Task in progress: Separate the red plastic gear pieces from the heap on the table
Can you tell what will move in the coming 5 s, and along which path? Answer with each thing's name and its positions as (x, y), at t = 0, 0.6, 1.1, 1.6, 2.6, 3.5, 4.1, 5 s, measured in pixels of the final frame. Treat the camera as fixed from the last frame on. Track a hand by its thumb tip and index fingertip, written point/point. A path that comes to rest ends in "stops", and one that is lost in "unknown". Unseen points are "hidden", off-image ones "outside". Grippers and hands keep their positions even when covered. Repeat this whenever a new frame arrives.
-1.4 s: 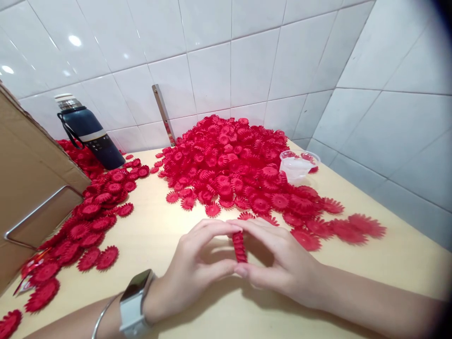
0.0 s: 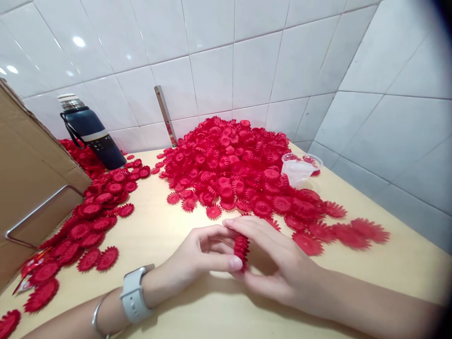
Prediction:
red gear piece stack: (241, 251) (237, 250) (231, 235) (232, 238) (237, 245) (234, 242) (234, 246) (214, 229)
left hand: (244, 267)/(247, 242) (243, 258)/(252, 240) (236, 242)/(242, 235) (240, 255)/(235, 227) (247, 267)/(241, 234) (247, 263)/(242, 235) (230, 247)/(235, 254) (207, 226)/(203, 240)
right hand: (242, 262)/(226, 230) (238, 260)/(224, 245) (241, 246)/(230, 222) (239, 249)/(246, 264) (239, 251)/(247, 259) (238, 249)/(244, 259) (243, 253)/(249, 261) (250, 244)/(257, 247)

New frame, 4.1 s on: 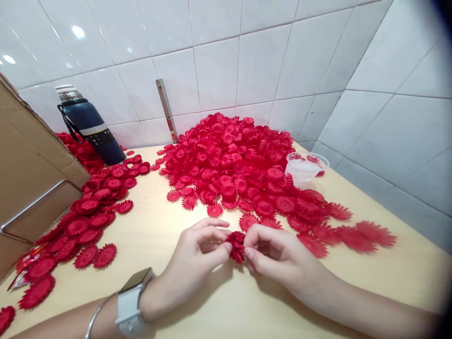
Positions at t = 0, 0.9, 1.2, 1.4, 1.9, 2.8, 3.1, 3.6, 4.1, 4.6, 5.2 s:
red gear piece stack: (236, 246) (216, 228) (207, 222) (218, 237) (237, 246) (242, 252) (241, 251) (239, 247) (238, 247) (232, 245) (238, 245)
thin red gear piece: hidden (239, 234) (247, 221) (244, 222) hidden hidden hidden hidden hidden hidden hidden
left hand: (232, 248)/(237, 255) (208, 225)/(204, 239) (202, 220)/(197, 229) (216, 240)/(214, 235) (239, 251)/(242, 263) (238, 247)/(245, 265) (237, 246)/(242, 265) (235, 244)/(236, 261) (233, 242)/(235, 262) (196, 201)/(190, 209) (238, 249)/(242, 243)
right hand: (245, 254)/(252, 262) (253, 245)/(261, 248) (256, 229)/(264, 241) (254, 236)/(261, 248) (250, 262)/(254, 272) (242, 245)/(248, 256) (242, 250)/(247, 260) (241, 254)/(247, 262) (245, 250)/(253, 256) (251, 224)/(260, 236) (243, 247)/(245, 258)

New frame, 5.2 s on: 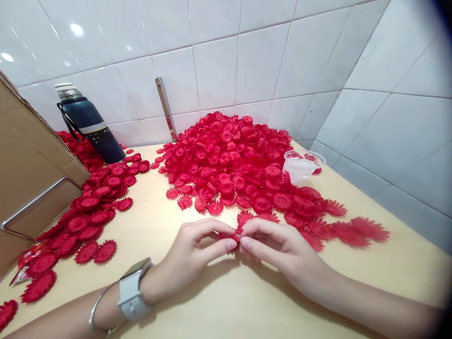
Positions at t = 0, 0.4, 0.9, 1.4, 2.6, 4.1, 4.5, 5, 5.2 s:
red gear piece stack: (235, 240) (237, 239) (234, 238) (234, 243) (234, 244) (219, 248) stops
thin red gear piece: hidden hidden hidden hidden hidden (225, 225) (235, 232) stops
left hand: (235, 243)/(239, 238) (238, 247)/(244, 242) (239, 251)/(244, 245) (226, 241)/(234, 250) (242, 258)/(238, 231) (222, 225)/(217, 219) (233, 241)/(237, 237) (235, 244)/(239, 241) (234, 242)/(237, 245)
right hand: (240, 241)/(242, 252) (239, 244)/(243, 250) (239, 248)/(245, 255) (247, 258)/(249, 257) (244, 260)/(249, 259) (248, 238)/(248, 239) (238, 240)/(235, 242) (236, 245)/(238, 248) (237, 242)/(238, 247)

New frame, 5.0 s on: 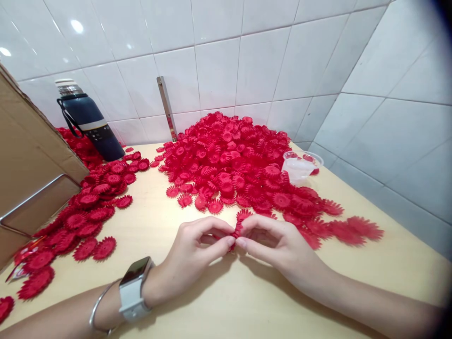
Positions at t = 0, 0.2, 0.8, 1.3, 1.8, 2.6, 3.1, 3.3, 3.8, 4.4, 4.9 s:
red gear piece: hidden hidden hidden hidden hidden hidden (232, 234) (238, 234) (238, 223) (237, 230) (234, 233)
left hand: (236, 241)/(239, 237) (234, 239)/(237, 241) (225, 230)/(222, 225) (234, 241)/(230, 214) (208, 215)/(204, 205) (214, 212)/(219, 211) (224, 221)/(230, 224) (219, 218)/(226, 220) (225, 226)/(229, 225) (232, 236)/(238, 237) (231, 228)/(233, 244)
right hand: (236, 241)/(238, 244) (237, 238)/(238, 243) (240, 244)/(246, 248) (235, 241)/(240, 248) (241, 244)/(253, 248) (263, 199)/(248, 187) (245, 235)/(229, 223) (242, 236)/(234, 226) (248, 236)/(243, 242) (249, 241)/(235, 239) (245, 245)/(239, 246)

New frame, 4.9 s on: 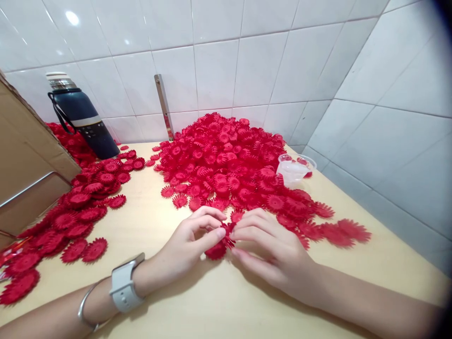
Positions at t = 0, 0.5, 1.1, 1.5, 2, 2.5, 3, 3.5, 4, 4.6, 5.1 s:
red gear piece: (228, 235) (231, 237) (231, 238) (231, 239) (234, 244) (232, 238) (231, 235) (233, 234) (235, 234) stops
left hand: (226, 231)/(227, 247) (230, 242)/(233, 248) (230, 244)/(231, 247) (230, 241)/(231, 248) (229, 243)/(232, 252) (232, 247)/(234, 252) (225, 232)/(230, 251) (226, 232)/(235, 247) (230, 243)/(238, 240) (228, 239)/(232, 242) (226, 233)/(230, 244)
right hand: (239, 248)/(233, 249) (241, 241)/(229, 242) (244, 240)/(228, 243) (236, 241)/(226, 243) (234, 242)/(236, 252) (236, 241)/(231, 246) (239, 235)/(231, 233) (240, 227)/(237, 219) (241, 226)/(239, 226) stops

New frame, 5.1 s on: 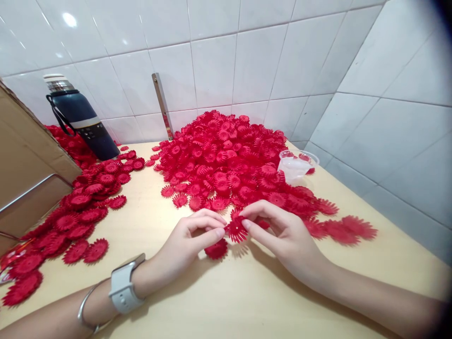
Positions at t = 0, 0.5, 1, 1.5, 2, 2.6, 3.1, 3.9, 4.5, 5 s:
red gear piece: (237, 230) (234, 238) (235, 234) (235, 233) (237, 237) (235, 239) (233, 239) hidden hidden hidden
left hand: (226, 232)/(230, 243) (227, 233)/(235, 245) (230, 238)/(236, 241) (231, 244)/(237, 245) (232, 244)/(238, 246) (238, 257)/(235, 253) (227, 243)/(231, 256) (195, 204)/(191, 212) unknown
right hand: (244, 222)/(240, 222) (239, 241)/(232, 247) (236, 235)/(237, 238) (237, 237)/(237, 239) (237, 234)/(237, 246) (239, 241)/(241, 250) (237, 239)/(241, 251) (264, 187)/(269, 192) (196, 178)/(173, 199) (241, 145)/(197, 170)

